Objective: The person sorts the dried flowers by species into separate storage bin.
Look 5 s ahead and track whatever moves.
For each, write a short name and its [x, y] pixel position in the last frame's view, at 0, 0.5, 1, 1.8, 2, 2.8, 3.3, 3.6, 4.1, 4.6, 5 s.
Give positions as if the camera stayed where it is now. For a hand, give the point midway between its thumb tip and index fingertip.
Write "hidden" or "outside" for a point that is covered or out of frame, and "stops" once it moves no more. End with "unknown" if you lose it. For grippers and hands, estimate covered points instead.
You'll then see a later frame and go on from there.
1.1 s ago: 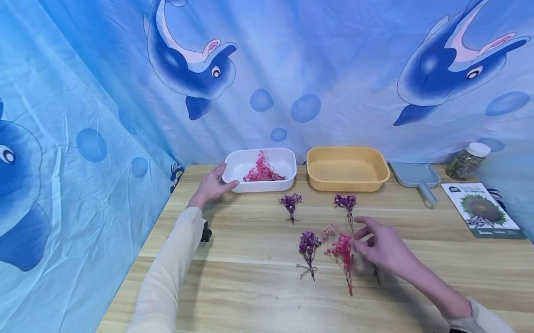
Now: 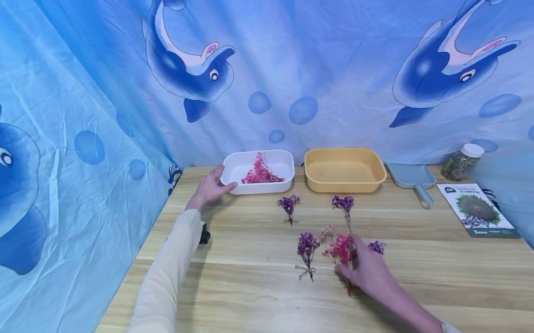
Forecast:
pink dried flower bunch: [342, 251] [342, 250] [343, 248] [341, 225] [337, 216] [319, 170] [293, 159] [281, 154] [267, 154] [261, 164] [264, 171]
right hand: [340, 253] [339, 254] [340, 252] [338, 231] [334, 222] [316, 174] [290, 160] [279, 155] [268, 155] [261, 162] [269, 157]

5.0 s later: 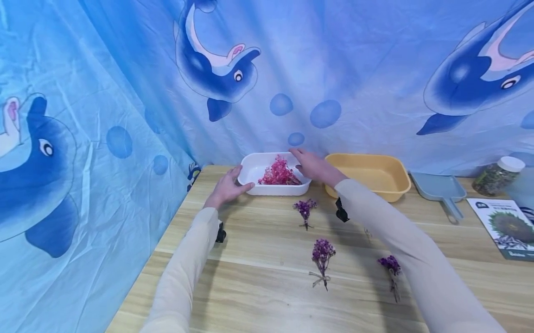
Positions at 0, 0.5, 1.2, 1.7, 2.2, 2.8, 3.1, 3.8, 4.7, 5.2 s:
small purple dried flower bunch: [305, 210] [305, 210] [305, 210] [305, 210] [305, 210] [305, 210] [307, 209] [308, 207] [310, 204] [319, 197]
right hand: [288, 159] [323, 160] [392, 169] [406, 178] [396, 179] stops

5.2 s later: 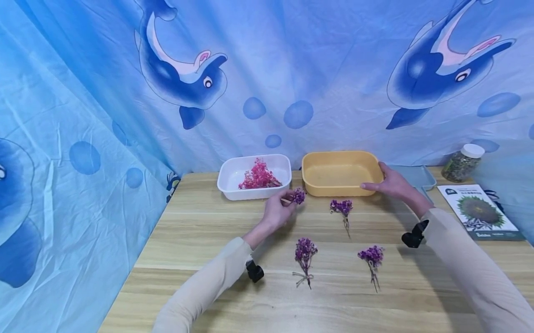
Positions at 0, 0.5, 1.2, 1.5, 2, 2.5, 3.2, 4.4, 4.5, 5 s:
small purple dried flower bunch: [296, 197] [311, 181] [329, 163] [332, 161] [335, 178] stops
left hand: [292, 201] [305, 185] [323, 165] [327, 162] [332, 164] [339, 188] [343, 206] [345, 216] stops

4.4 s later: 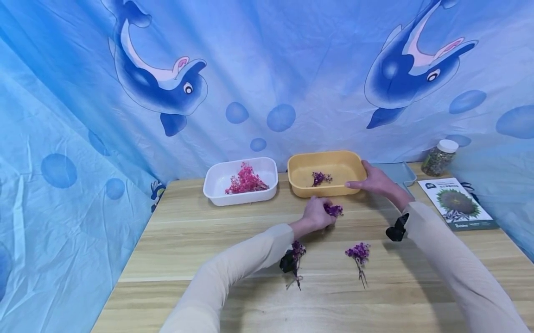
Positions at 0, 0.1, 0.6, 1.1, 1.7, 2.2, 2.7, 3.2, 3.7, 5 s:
purple dried flower bunch: [333, 211] [333, 211] [334, 213] [332, 211] [331, 211] [333, 211] [331, 195] [326, 170] [330, 166] [331, 180]
left hand: [331, 215] [332, 215] [330, 215] [332, 213] [332, 216] [333, 213] [330, 199] [325, 172] [330, 167] [323, 168]

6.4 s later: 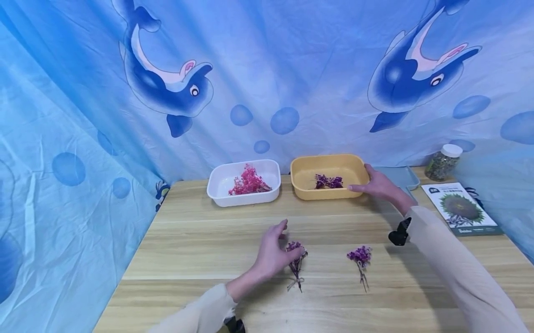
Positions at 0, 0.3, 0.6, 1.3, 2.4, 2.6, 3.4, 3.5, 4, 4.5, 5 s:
purple dried flower bunch with twine bow: [296, 260] [296, 260] [296, 260] [296, 256] [294, 233] [296, 220] [308, 173] [309, 170] [310, 163] [310, 163] [316, 175]
left hand: [291, 236] [290, 249] [292, 255] [294, 255] [294, 232] [296, 219] [309, 171] [310, 168] [308, 162] [308, 162] [312, 164]

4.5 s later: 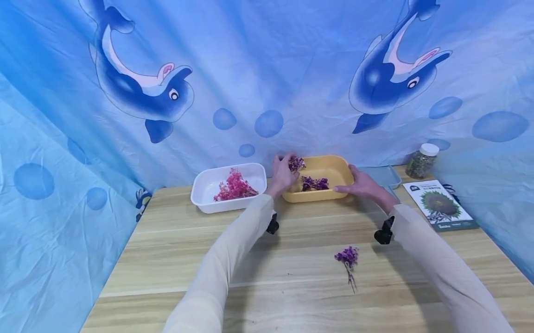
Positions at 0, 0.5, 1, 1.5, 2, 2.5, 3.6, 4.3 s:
purple dried flower bunch with twine bow: [295, 166] [302, 177] stops
purple dried flower bunch: [347, 260] [347, 260] [347, 260] [347, 260] [347, 260] [347, 260] [347, 258] [336, 246]
left hand: [293, 165] [297, 166] [305, 175] [321, 216] [340, 247] [346, 255] [344, 265] [333, 252]

